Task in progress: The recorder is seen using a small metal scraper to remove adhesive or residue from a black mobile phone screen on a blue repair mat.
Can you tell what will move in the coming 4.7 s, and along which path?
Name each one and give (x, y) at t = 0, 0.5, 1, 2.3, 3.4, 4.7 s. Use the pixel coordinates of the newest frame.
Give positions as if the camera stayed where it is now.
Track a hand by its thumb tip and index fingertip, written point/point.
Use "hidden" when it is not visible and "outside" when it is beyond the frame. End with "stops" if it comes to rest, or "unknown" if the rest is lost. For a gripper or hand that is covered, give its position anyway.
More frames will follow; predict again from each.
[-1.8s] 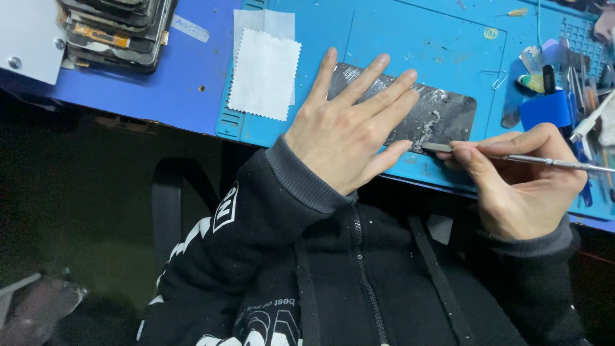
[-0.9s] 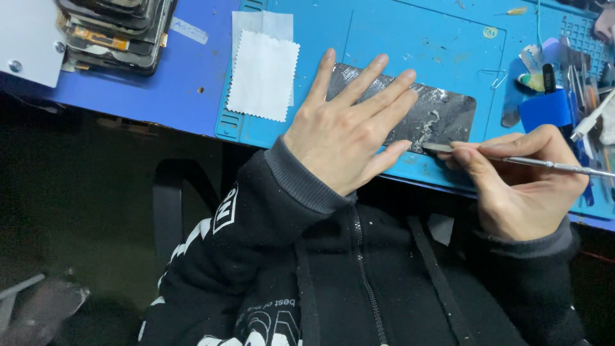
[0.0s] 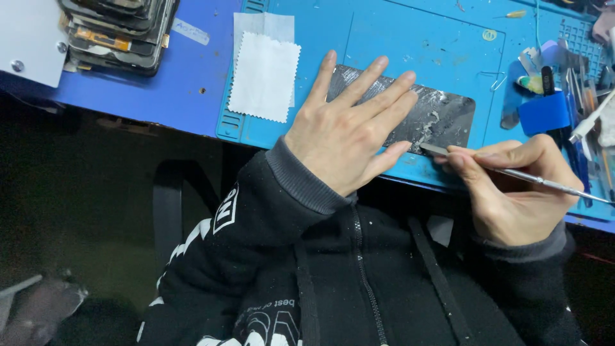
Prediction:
metal scraper tool: (528, 178) (520, 173) (606, 205) (447, 185) hidden (549, 303)
left hand: (406, 147)/(410, 92) (406, 148)/(411, 92) (407, 146)/(416, 91) (412, 145)/(419, 89) (421, 142)/(440, 88) (415, 158)/(428, 105)
right hand: (464, 148)/(494, 161) (456, 145)/(491, 159) (595, 171)/(545, 167) (459, 152)/(455, 131) (572, 337)/outside (538, 308)/(534, 308)

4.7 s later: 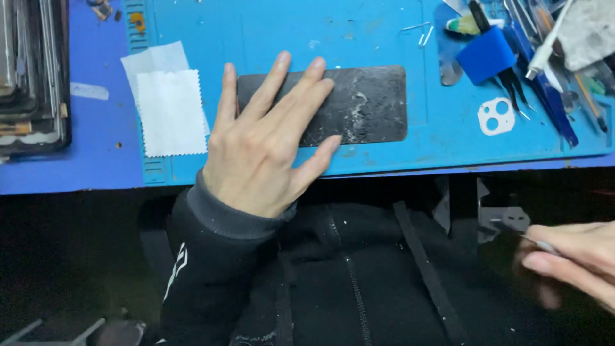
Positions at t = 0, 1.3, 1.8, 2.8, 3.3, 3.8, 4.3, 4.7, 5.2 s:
metal scraper tool: (548, 248) (450, 124) (445, 126) (441, 124) (445, 127) (448, 125) (445, 127) (450, 132) (444, 130)
left hand: (331, 140)/(323, 82) (323, 141)/(314, 82) (322, 140)/(312, 80) stops
right hand: (536, 255)/(534, 255) (387, 118)/(419, 120) (380, 117)/(413, 121) (372, 120)/(406, 126) (377, 117)/(414, 122) (376, 117)/(410, 121) (375, 117)/(411, 124) (376, 119)/(411, 123) (375, 121)/(405, 122)

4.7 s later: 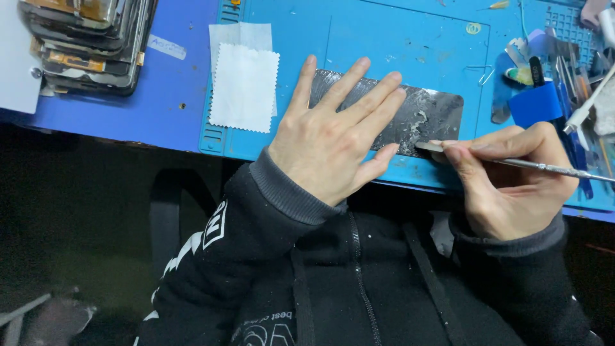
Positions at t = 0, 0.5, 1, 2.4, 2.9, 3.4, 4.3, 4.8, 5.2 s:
metal scraper tool: (531, 165) (523, 163) (518, 164) (531, 166) (525, 167) (531, 171) (528, 166) (517, 167) (524, 166)
right hand: (453, 141)/(490, 150) (450, 142)/(484, 149) (449, 141)/(485, 149) (456, 148)/(473, 155) (452, 149)/(469, 153) (453, 146)/(474, 155) (451, 139)/(486, 151) (449, 140)/(481, 151) (449, 139)/(480, 156)

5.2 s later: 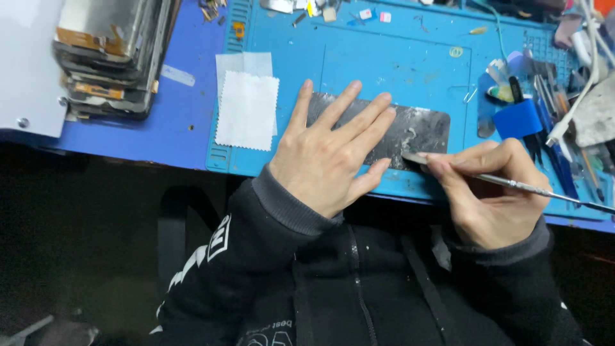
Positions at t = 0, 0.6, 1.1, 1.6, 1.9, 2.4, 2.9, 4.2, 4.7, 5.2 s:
metal scraper tool: (507, 183) (504, 188) (521, 173) (522, 183) (507, 173) (525, 172) (509, 167) (511, 176) (512, 179) (504, 184)
right hand: (437, 160)/(466, 175) (436, 167)/(454, 172) (456, 165)/(485, 157) (452, 169)/(476, 163) (443, 161)/(469, 162) (452, 159)/(478, 164) (445, 153)/(476, 166) (442, 158)/(472, 170) (439, 166)/(463, 171) (437, 167)/(461, 174)

